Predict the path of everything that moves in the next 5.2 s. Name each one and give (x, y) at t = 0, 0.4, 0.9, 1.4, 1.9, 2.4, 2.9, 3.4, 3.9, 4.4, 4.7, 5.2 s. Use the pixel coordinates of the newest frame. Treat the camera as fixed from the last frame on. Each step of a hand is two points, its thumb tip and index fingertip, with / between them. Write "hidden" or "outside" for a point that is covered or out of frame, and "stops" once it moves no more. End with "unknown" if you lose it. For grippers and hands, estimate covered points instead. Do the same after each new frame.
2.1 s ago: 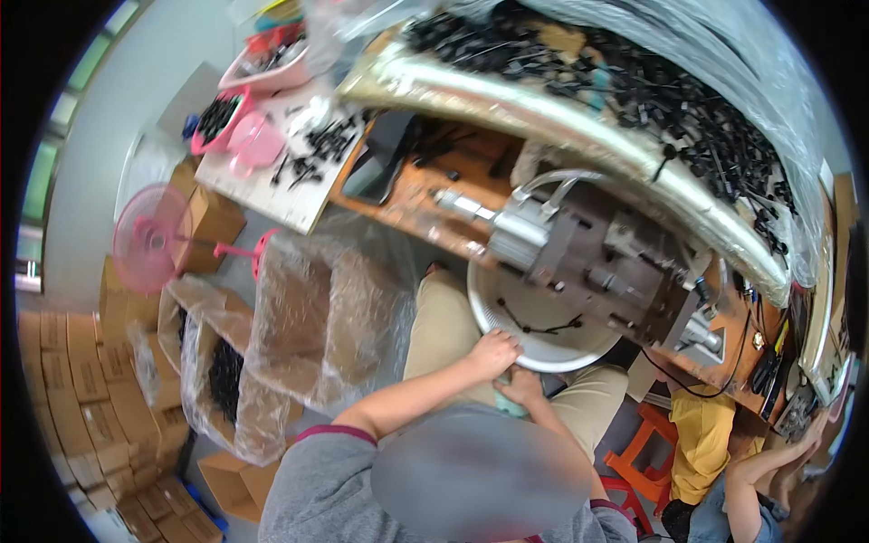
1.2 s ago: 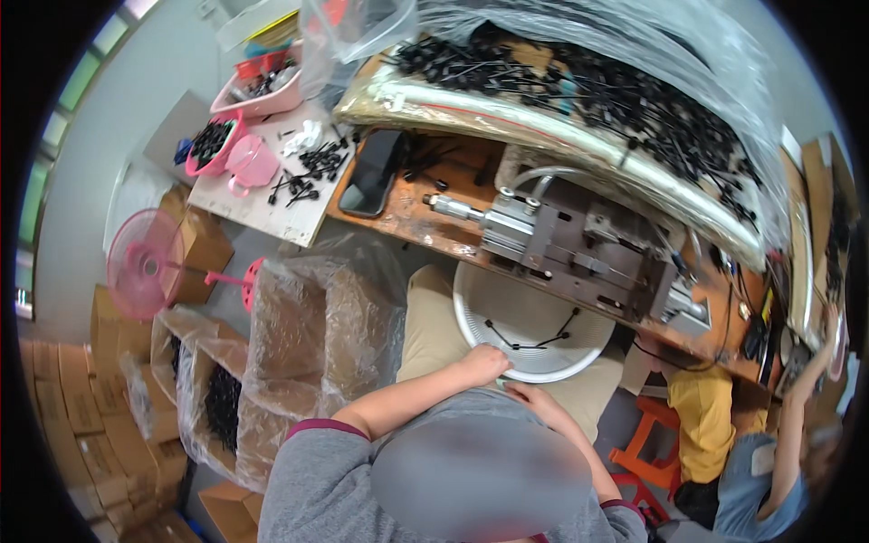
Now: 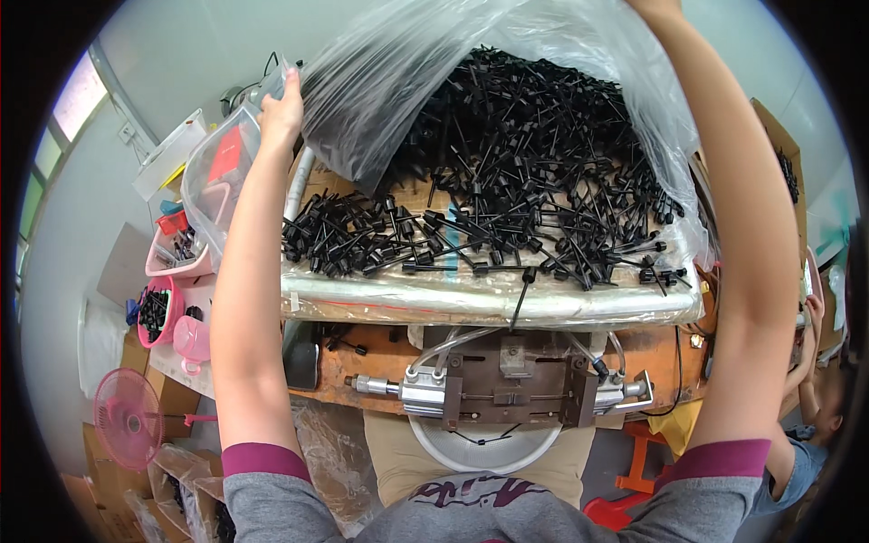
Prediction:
large clear plastic bag: (489, 30) (512, 19) (518, 41) (477, 35) (677, 202) stops
black plastic applicator wand: (523, 293) (523, 293) (523, 293) (523, 293) (517, 293) (582, 277) (582, 387) (507, 388) (507, 383) hidden hidden hidden
black plastic applicator wand: hidden hidden hidden hidden hidden hidden (461, 236) (494, 326) (489, 393) (507, 388) (507, 386) (508, 402)
black plastic applicator wand: hidden hidden hidden hidden hidden hidden hidden hidden hidden (537, 423) (537, 426) (516, 444)
left hand: (295, 64)/(267, 98) (309, 55)/(321, 62) (381, 57)/(382, 52) (366, 103)/(365, 71) (478, 297)/(474, 285) (432, 259)/(431, 239) (457, 249)/(448, 238) (489, 367)/(475, 360) (480, 438)/(487, 418) (497, 436)/(505, 421) (498, 436)/(506, 420) (509, 446)/(517, 434)
right hand: outside outside outside (560, 46)/(562, 17) (537, 291)/(529, 287) (571, 278)/(576, 265) (572, 408)/(572, 380) (506, 437)/(510, 426) (508, 433)/(509, 422) (525, 453)/(534, 443) (523, 457)/(533, 444) (507, 482)/(520, 463)

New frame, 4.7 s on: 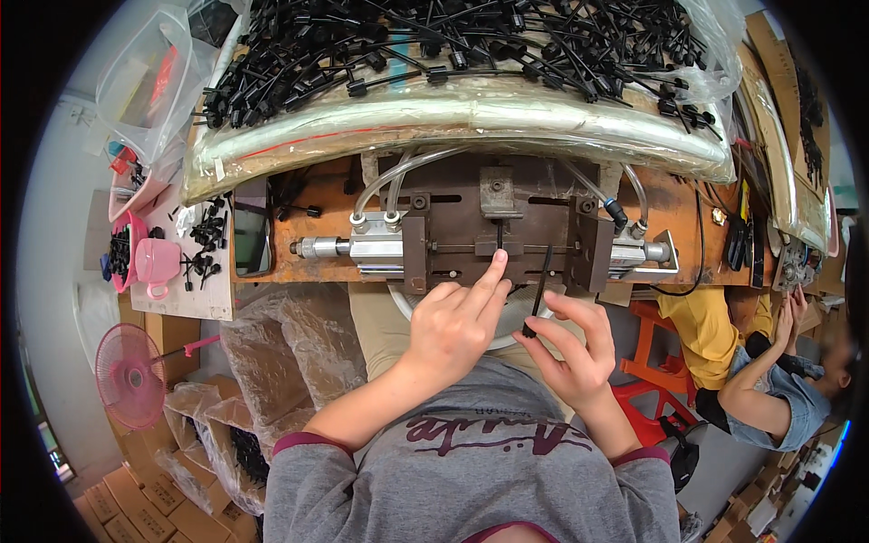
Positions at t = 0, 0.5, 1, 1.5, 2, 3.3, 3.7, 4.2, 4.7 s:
black plastic applicator wand: (500, 240) (499, 260) hidden hidden hidden hidden hidden hidden hidden
black plastic applicator wand: (539, 295) (512, 318) (438, 343) hidden hidden hidden hidden hidden hidden
black plastic applicator wand: hidden hidden hidden hidden (417, 55) (499, 235) (498, 236) hidden hidden
black plastic applicator wand: hidden hidden hidden hidden (552, 58) (646, 146) (602, 206) (497, 241) (498, 230)
left hand: (491, 306)/(500, 285) (502, 321)/(513, 304) (438, 345)/(433, 330) (231, 227)/(211, 229) (409, 68)/(405, 47) (494, 301)/(499, 284) (491, 305)/(497, 285) (551, 72)/(562, 53) (546, 22)/(530, 10)
right hand: (522, 336)/(535, 319) (502, 371)/(516, 346) (487, 149)/(466, 133) (341, 6)/outside (546, 68)/(543, 54) (618, 138)/(615, 101) (586, 264)/(595, 228) (507, 319)/(503, 297) (507, 310)/(503, 290)

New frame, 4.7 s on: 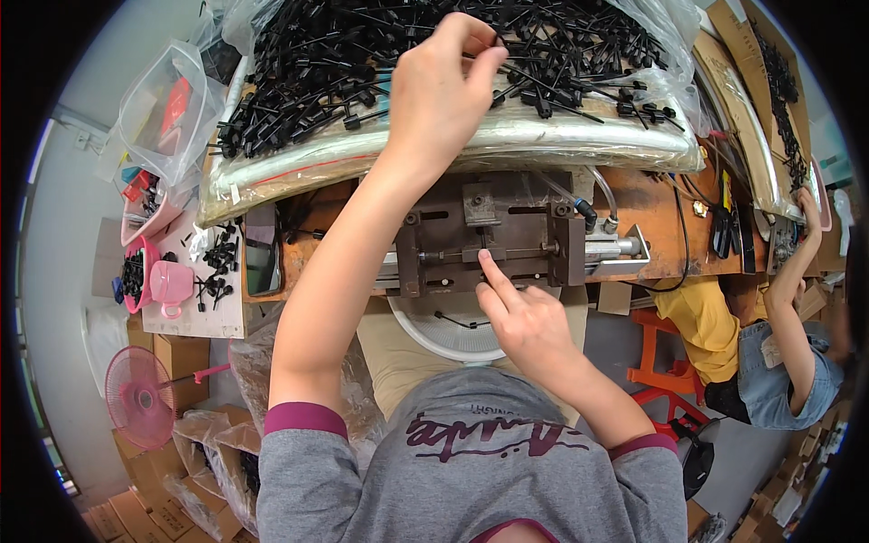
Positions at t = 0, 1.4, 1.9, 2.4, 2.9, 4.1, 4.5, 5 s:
black plastic applicator wand: (497, 45) (484, 243) (483, 255) hidden hidden hidden hidden hidden
black plastic applicator wand: hidden (571, 84) (509, 247) (487, 250) (484, 246) hidden hidden hidden
black plastic applicator wand: hidden (536, 108) (536, 108) (522, 104) (530, 178) hidden hidden hidden
black plastic applicator wand: hidden hidden hidden hidden hidden (481, 227) (486, 249) (487, 243)
black plastic applicator wand: hidden hidden hidden hidden hidden hidden (541, 89) (531, 122)
left hand: (502, 52)/(489, 43) (486, 304)/(488, 290) (508, 313)/(509, 281) (490, 311)/(490, 295) (491, 308)/(489, 289) (503, 272)/(487, 238) (486, 311)/(488, 295) (487, 306)/(488, 291)
right hand: (497, 312)/(491, 293) (548, 86)/(558, 74) (504, 257)/(507, 258) (507, 112)/(516, 96) (533, 225)/(536, 201) (544, 201)/(545, 186) (518, 97)/(539, 82) (523, 136)/(530, 114)

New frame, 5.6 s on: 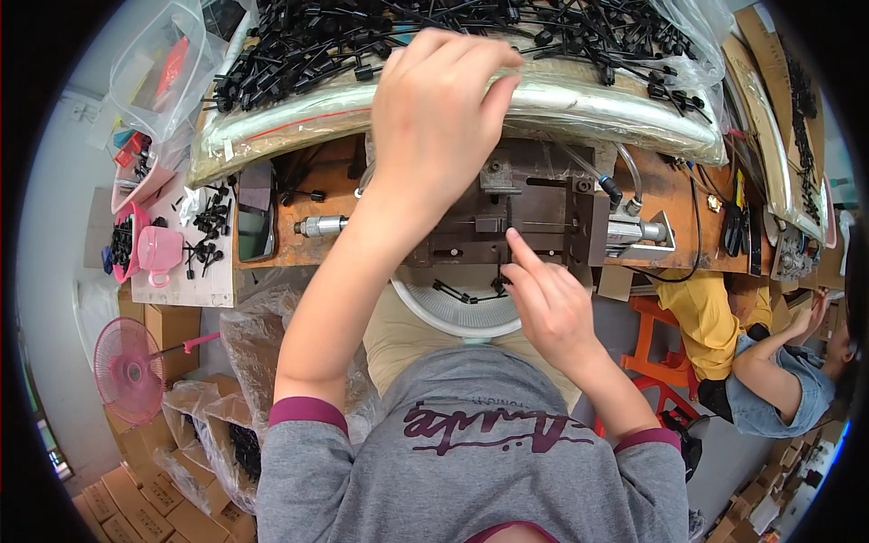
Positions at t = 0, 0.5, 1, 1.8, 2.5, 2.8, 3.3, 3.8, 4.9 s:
black plastic applicator wand: hidden (517, 68) (501, 213) (497, 213) hidden hidden hidden hidden hidden
black plastic applicator wand: hidden hidden (614, 64) (548, 190) (498, 220) (498, 215) (500, 236) hidden hidden
black plastic applicator wand: hidden hidden hidden hidden (534, 55) (538, 60) (535, 232) (498, 213) hidden
left hand: (512, 78)/(511, 64) (519, 79)/(518, 60) (494, 289)/(501, 265) (512, 282)/(513, 238) (492, 286)/(495, 271) (493, 281)/(496, 265) (538, 115)/(538, 88) (562, 32)/(559, 24) (493, 282)/(500, 262)
right hand: (517, 289)/(516, 269) (507, 280)/(506, 265) (626, 63)/(616, 42) (573, 189)/(571, 174) (520, 63)/(548, 49) (546, 76)/(559, 58) (533, 275)/(539, 255) (509, 284)/(506, 265) (539, 122)/(545, 101)

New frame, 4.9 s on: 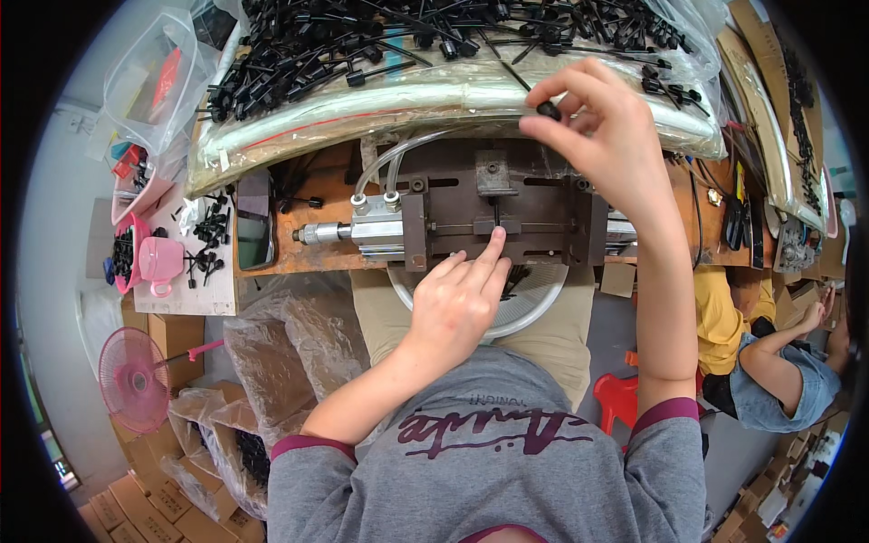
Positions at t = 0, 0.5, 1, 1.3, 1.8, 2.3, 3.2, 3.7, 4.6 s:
black plastic applicator wand: (496, 216) (500, 246) hidden hidden hidden hidden hidden hidden hidden
black plastic applicator wand: (523, 83) (524, 231) (495, 212) (497, 242) hidden hidden hidden hidden hidden
black plastic applicator wand: hidden hidden hidden hidden (487, 175) (493, 216) hidden hidden hidden
black plastic applicator wand: hidden hidden hidden hidden (552, 58) (551, 51) (519, 293) (513, 310) (500, 230)
left hand: (493, 284)/(500, 264) (509, 186)/(507, 157) (523, 38)/(528, 29) (491, 30)/(485, 26) (501, 242)/(501, 207) (497, 284)/(499, 266) (489, 244)/(504, 236) (495, 262)/(510, 264) (461, 282)/(469, 263)
right hand: (534, 121)/(540, 100) (527, 280)/(528, 260) (508, 289)/(504, 271) (527, 222)/(541, 199) (531, 67)/(565, 55) (534, 56)/(563, 46) (528, 337)/(527, 319) (522, 351)/(522, 334) (514, 296)/(509, 274)

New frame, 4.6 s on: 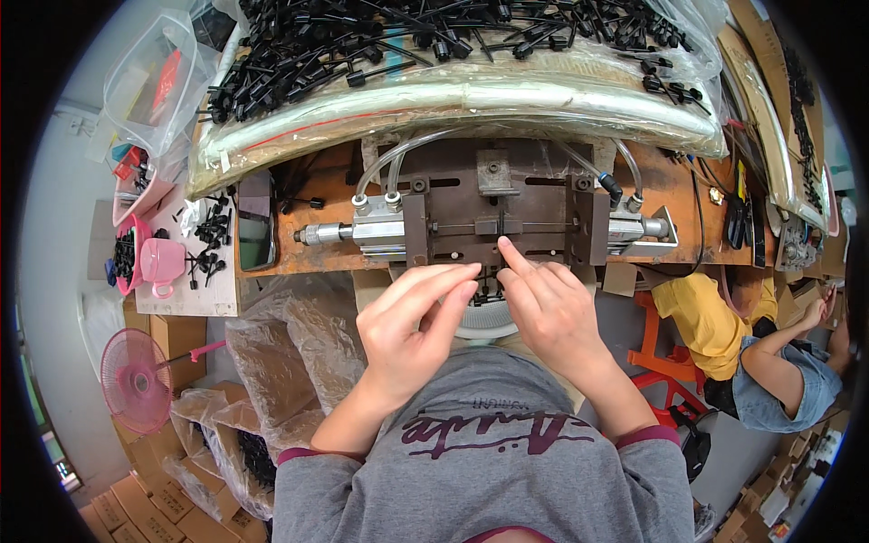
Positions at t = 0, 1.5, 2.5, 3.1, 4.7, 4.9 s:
black plastic applicator wand: hidden (533, 47) (521, 192) (497, 218) hidden hidden
black plastic applicator wand: hidden hidden (587, 220) (591, 241) hidden hidden
black plastic applicator wand: hidden hidden hidden (630, 284) (524, 250) (500, 238)
left hand: (462, 283)/(470, 264) (458, 317)/(477, 302) (518, 269)/(531, 237) (497, 283)/(500, 265) (498, 213)/(491, 189) (461, 104)/(455, 82)
right hand: (515, 297)/(511, 275) (558, 54)/(543, 35) (557, 202)/(547, 192) (594, 258)/(613, 242) (530, 300)/(532, 282) (517, 297)/(515, 282)

